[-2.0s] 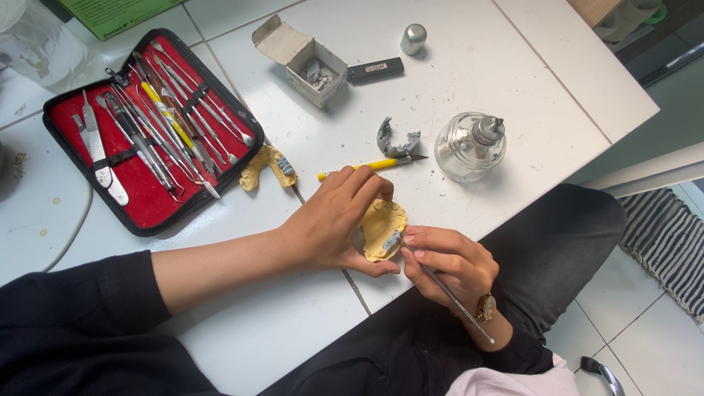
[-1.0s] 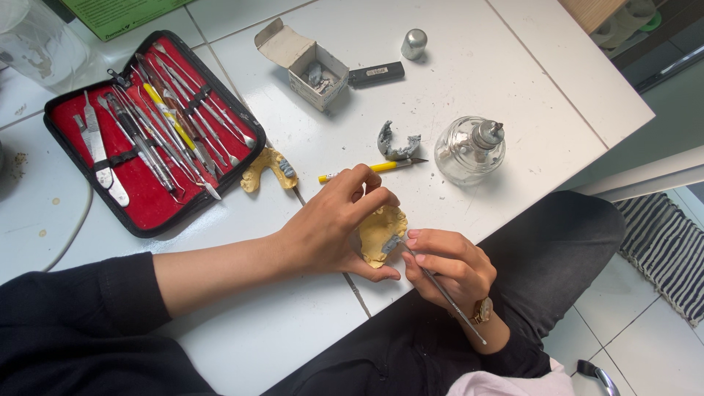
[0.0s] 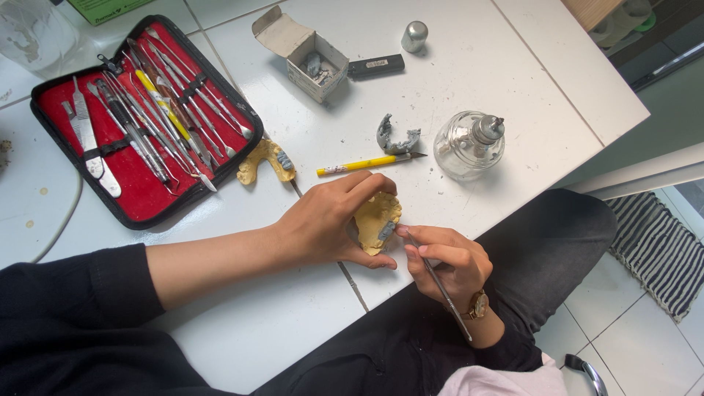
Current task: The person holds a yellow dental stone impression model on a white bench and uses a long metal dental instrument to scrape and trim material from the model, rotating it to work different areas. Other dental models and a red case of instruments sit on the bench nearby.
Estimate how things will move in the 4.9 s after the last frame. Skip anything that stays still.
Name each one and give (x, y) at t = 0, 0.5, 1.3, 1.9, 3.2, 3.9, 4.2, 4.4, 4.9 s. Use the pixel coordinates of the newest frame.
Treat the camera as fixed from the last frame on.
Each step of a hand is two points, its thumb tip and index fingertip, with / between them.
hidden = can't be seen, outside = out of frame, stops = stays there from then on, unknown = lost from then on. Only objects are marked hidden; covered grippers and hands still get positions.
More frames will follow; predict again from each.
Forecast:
yellow dental stone model: (377, 222) (392, 221) (390, 224) (391, 225) (393, 227) (394, 226) (395, 225) (396, 224) (401, 225)
long metal dental instrument: (439, 286) (445, 284) (439, 289) (432, 290) (440, 290) (443, 287) (446, 289) (444, 288) (453, 284)
left hand: (393, 268)/(391, 193) (394, 227)/(405, 198) (382, 244)/(380, 222) (381, 238)/(381, 227) (380, 235)/(382, 228) (381, 235)/(384, 227) (380, 236)/(384, 226) (379, 236)/(383, 227) (386, 236)/(396, 222)
right hand: (406, 243)/(429, 243) (420, 240)/(440, 241) (406, 252)/(431, 253) (396, 255)/(420, 256) (404, 258)/(423, 256) (405, 253)/(425, 251) (408, 254)/(428, 252) (404, 252)/(424, 252) (417, 252)/(435, 251)

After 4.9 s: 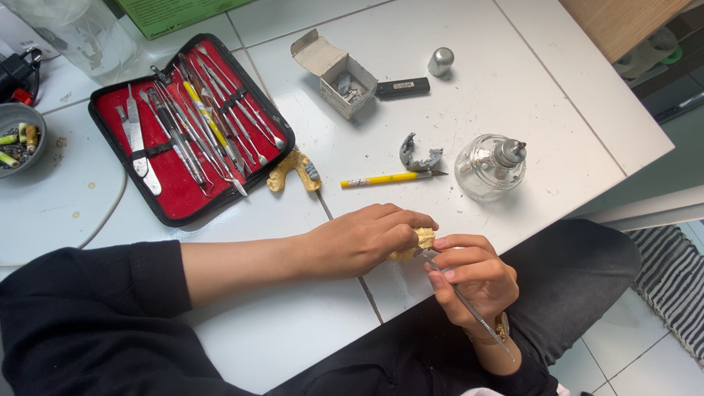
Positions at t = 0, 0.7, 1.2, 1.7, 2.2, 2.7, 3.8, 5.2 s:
yellow dental stone model: (417, 241) (417, 238) (408, 224) (405, 225) (405, 225) (398, 224) (396, 221) (391, 224)
long metal dental instrument: (466, 304) (466, 299) (460, 303) (447, 301) (447, 301) (488, 312) (473, 312) (466, 336)
left hand: (401, 251)/(412, 237) (396, 248)/(411, 240) (398, 238)/(415, 208) (406, 232)/(418, 209) (408, 232)/(417, 210) (400, 232)/(410, 208) (386, 231)/(408, 201) (389, 232)/(401, 206)
right hand: (431, 268)/(449, 269) (436, 264)/(459, 262) (423, 259)/(445, 261) (414, 254)/(434, 261) (412, 258)/(433, 260) (452, 292)/(473, 275) (480, 283)/(456, 246) (458, 321)/(442, 315)

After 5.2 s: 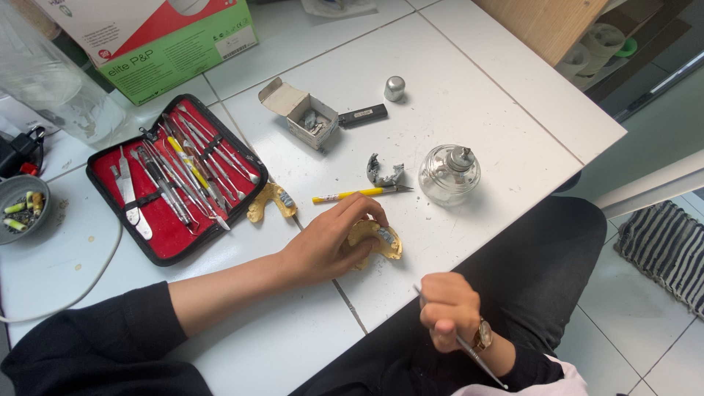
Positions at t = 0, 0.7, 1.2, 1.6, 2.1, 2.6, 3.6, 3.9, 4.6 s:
yellow dental stone model: (375, 239) (373, 245) (350, 251) (350, 250) (321, 250) (339, 247) (381, 233) stops
long metal dental instrument: (460, 339) (445, 339) (408, 289) (404, 288) (455, 329) hidden hidden (469, 322) (453, 271)
left hand: (375, 247)/(381, 221) (368, 253)/(379, 230) (350, 265)/(355, 234) (349, 259)/(352, 226) (320, 257)/(325, 234) (328, 254)/(345, 232) (383, 241)/(382, 218) (388, 247)/(384, 219) (382, 248)/(382, 211)
right hand: (446, 323)/(437, 322) (417, 331)/(418, 322) (359, 269)/(388, 254) (356, 267)/(388, 260) (429, 291)/(430, 279) outside outside (478, 320)/(447, 279) (424, 252)/(445, 237)

